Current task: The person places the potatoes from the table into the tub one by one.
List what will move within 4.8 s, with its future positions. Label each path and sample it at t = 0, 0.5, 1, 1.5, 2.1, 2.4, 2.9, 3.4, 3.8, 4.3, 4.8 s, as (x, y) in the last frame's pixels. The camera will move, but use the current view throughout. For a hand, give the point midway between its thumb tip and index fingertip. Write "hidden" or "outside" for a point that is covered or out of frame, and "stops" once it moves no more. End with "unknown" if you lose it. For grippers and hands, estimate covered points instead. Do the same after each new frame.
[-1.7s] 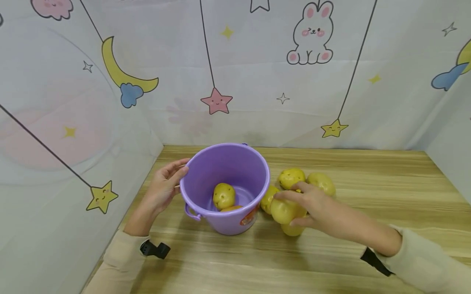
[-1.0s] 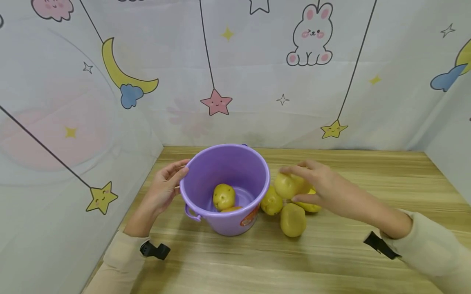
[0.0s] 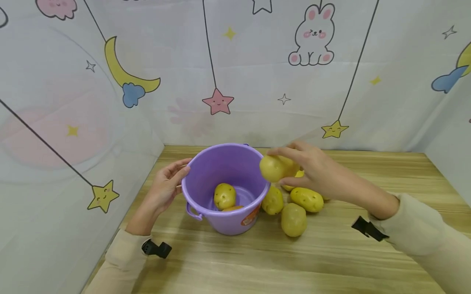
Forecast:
pale tan potato: (277, 167) (263, 162) (253, 165) (244, 172) (244, 176) (250, 189) stops
right hand: (268, 168) (255, 163) (245, 166) (238, 174) (237, 176) (239, 172) (250, 163) (269, 163) (276, 173) (281, 194) (281, 206)

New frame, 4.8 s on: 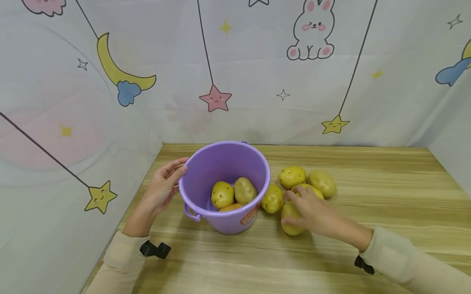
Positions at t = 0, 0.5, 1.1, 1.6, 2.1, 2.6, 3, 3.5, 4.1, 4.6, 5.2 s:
pale tan potato: (292, 219) (291, 219) (290, 222) (290, 224) (291, 223) (294, 214) (296, 204) (297, 185) (280, 161) (257, 164) (248, 175)
right hand: (278, 207) (278, 215) (277, 222) (278, 227) (278, 224) (280, 215) (283, 206) (281, 187) (265, 164) (242, 167) (234, 178)

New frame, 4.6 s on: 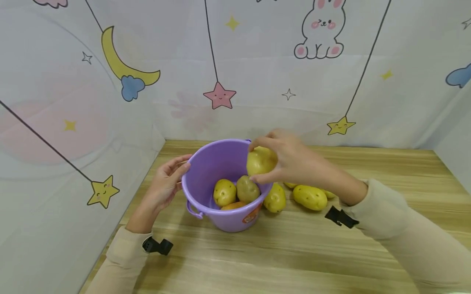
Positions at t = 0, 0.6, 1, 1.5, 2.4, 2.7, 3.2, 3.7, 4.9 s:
pale tan potato: (261, 164) (252, 175) (243, 195) stops
right hand: (246, 167) (237, 178) (243, 171) (253, 166) (278, 170) (274, 174) (268, 186) (265, 191) (261, 194)

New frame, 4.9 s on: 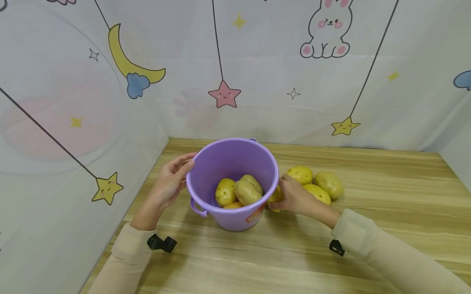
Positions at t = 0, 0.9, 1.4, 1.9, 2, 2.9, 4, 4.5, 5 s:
yellow spotted potato: (276, 197) (277, 197) (281, 194) (287, 190) (289, 188) (295, 174) (297, 155) (288, 150) (276, 149)
right hand: (266, 192) (267, 193) (270, 192) (277, 186) (278, 185) (286, 170) (287, 152) (277, 149) (266, 148)

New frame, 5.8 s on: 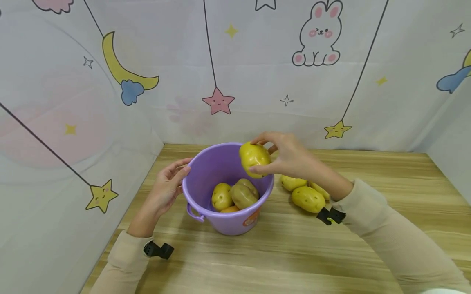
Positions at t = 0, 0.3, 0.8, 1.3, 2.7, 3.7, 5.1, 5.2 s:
yellow spotted potato: (255, 159) (237, 180) stops
right hand: (246, 158) (249, 154) (255, 156) (268, 156) (293, 178) (294, 197) (292, 201) (292, 200)

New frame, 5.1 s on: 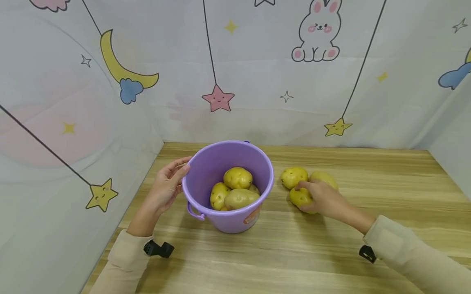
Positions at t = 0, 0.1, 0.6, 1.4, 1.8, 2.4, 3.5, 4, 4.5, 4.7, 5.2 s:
long yellow spotted potato: (304, 199) (304, 199) (305, 197) (309, 191) (311, 185) (314, 176) (309, 162) (302, 159) (293, 154) (286, 153) (273, 153)
right hand: (293, 198) (293, 198) (295, 195) (298, 190) (301, 185) (303, 176) (297, 162) (289, 158) (281, 153) (274, 151) (261, 152)

